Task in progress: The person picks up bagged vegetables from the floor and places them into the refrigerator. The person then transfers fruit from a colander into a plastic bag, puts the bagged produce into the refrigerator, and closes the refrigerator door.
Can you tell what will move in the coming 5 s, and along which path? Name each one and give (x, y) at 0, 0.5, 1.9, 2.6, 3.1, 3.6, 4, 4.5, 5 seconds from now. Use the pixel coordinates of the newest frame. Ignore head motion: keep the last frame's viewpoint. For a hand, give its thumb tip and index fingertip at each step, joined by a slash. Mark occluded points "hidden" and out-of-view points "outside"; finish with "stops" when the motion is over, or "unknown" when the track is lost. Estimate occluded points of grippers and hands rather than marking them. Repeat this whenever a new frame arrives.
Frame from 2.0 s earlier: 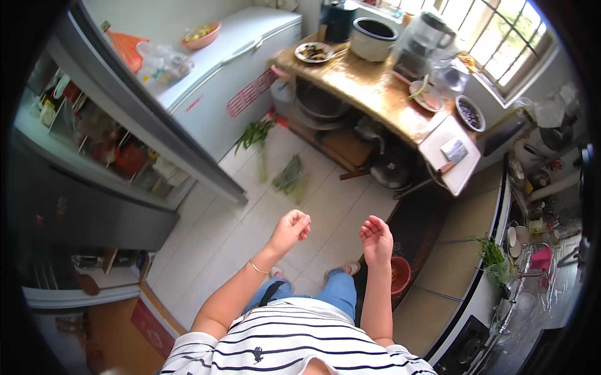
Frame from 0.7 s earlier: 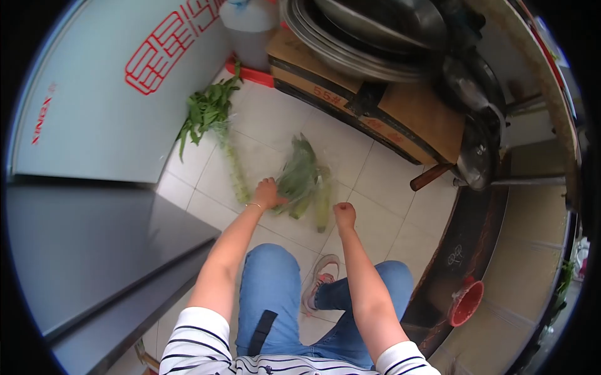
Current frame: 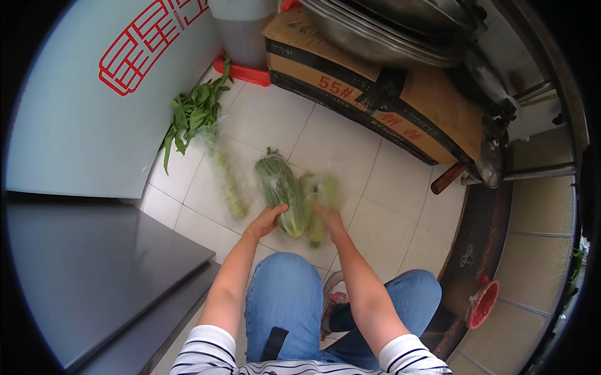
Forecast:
right hand: (315, 207)/(330, 203) (324, 202)/(317, 200) unknown

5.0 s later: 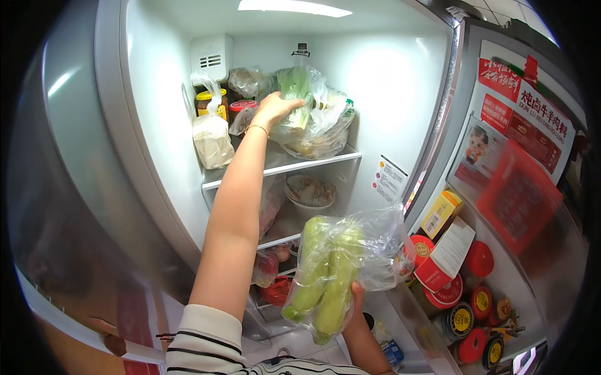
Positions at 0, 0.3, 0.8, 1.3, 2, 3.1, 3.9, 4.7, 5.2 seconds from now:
bag of pale green zucchini: (328, 272) (327, 270) (320, 272) (318, 260) (277, 107) (287, 85) (292, 92) stops
left hand: (303, 103)/(286, 99) (298, 99)/(271, 95) (305, 118)/(279, 94) (277, 183)/(260, 167) (277, 135)/(259, 121) (281, 99)/(276, 83) (272, 177)/(275, 164) (330, 367)/(334, 360) outside
right hand: (356, 283)/(329, 269) (354, 279)/(327, 266) (347, 281)/(321, 270) (343, 265)/(318, 252) (297, 119)/(291, 116) (303, 97)/(299, 85) (332, 162)/(332, 152) outside outside

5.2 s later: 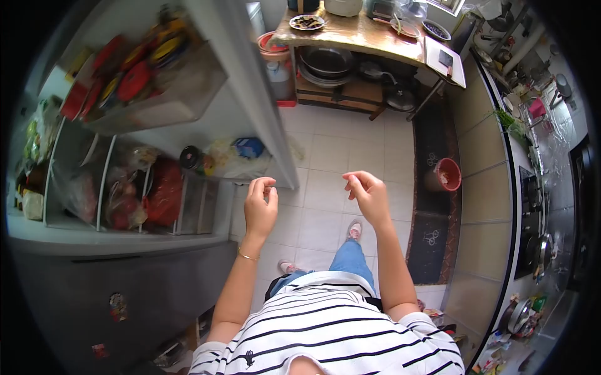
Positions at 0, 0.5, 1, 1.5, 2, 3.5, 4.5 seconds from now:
long leafy celtuce in plastic sleeve: hidden (278, 129) (278, 129) (278, 127) (285, 112) outside (229, 163)
left hand: (273, 189)/(272, 182) (352, 139)/(349, 134) (312, 124)/(309, 123) (299, 148)/(291, 150) (302, 127)/(303, 129) (355, 40)/(325, 37) (209, 275)/(179, 262)
right hand: (351, 178)/(345, 179) (374, 132)/(369, 136) (324, 105)/(324, 107) (317, 119)/(317, 121) (311, 109)/(311, 112) outside/(308, 4) (241, 174)/(228, 146)

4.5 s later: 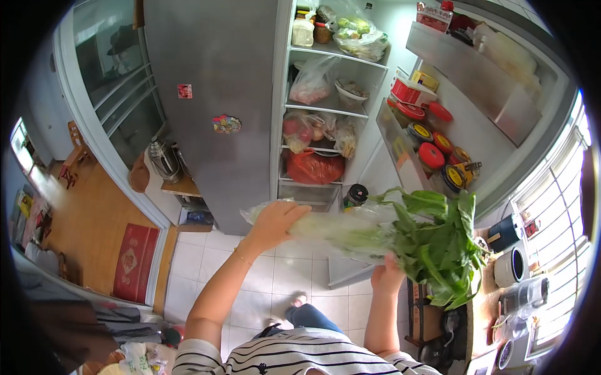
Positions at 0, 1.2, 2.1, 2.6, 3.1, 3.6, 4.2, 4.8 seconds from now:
long leafy celtuce in plastic sleeve: (380, 239) (346, 176) (350, 128) (349, 132) stops
left hand: (294, 233)/(308, 209) (313, 157)/(322, 155) (312, 140)/(314, 132) (310, 139)/(311, 132) (313, 139)/(314, 133) (313, 147)/(315, 142) (324, 153)/(328, 148) (375, 199)/(380, 199)
right hand: (383, 254)/(397, 238) (352, 190)/(353, 192) (354, 125)/(349, 125) (334, 119)/(331, 118) (351, 131)/(343, 135) (349, 133)/(345, 131) (336, 172)/(332, 171) (353, 230)/(346, 225)

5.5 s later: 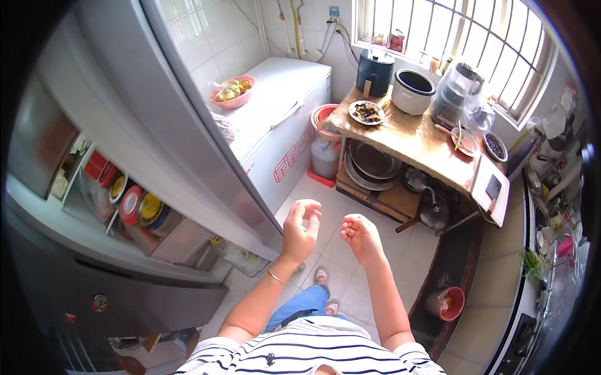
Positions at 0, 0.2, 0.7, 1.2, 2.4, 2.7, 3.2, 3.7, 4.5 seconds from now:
white plastic shopping bag with green print: (223, 128) (223, 128) (223, 128) (202, 124) (221, 115) (225, 125) (227, 121) (247, 129) (226, 105)
clear bag of potatoes: hidden (218, 136) (218, 136) (218, 136) (218, 136) (220, 136) (216, 108) (215, 85) (225, 110)
left hand: (314, 216)/(318, 208) (319, 193)/(320, 184) (293, 160)/(287, 151) (252, 142)/(244, 137) (214, 124)/(211, 126) (209, 123)/(211, 126) (207, 100)/(207, 95) (195, 69)/(194, 70) (200, 63)/(196, 65)
right hand: (353, 220)/(348, 220) (345, 179)/(340, 181) (264, 112)/(262, 115) (188, 104)/(188, 97) (234, 89)/(230, 84) (240, 110)/(235, 100) (241, 113)/(242, 120) (257, 122)/(261, 125) (246, 97)/(241, 105)

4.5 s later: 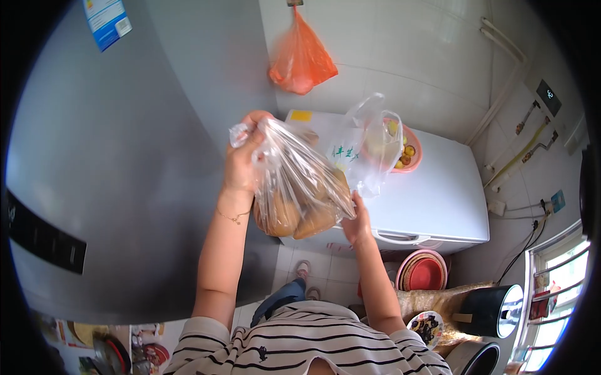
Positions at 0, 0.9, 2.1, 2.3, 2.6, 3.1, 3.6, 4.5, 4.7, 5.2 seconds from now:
clear bag of potatoes: (297, 192) (224, 355) (105, 313) (101, 298) (94, 267) (98, 240) (103, 209) (119, 197) (140, 189) (164, 160)
left hand: (261, 129)/(267, 119) outside (77, 325)/(77, 324) (72, 305)/(72, 305) (64, 269)/(64, 268) (70, 228)/(69, 226) (85, 195)/(84, 193) (102, 173)/(103, 166) (115, 152)/(118, 139) (189, 90)/(181, 77)
right hand: (354, 194)/(342, 193) (262, 356)/(234, 345) (101, 320)/(101, 298) (94, 306)/(97, 282) (91, 266)/(96, 258) (102, 223)/(103, 230) (94, 207)/(91, 191) (116, 176)/(115, 174) (131, 167)/(129, 163) (152, 144)/(151, 139)

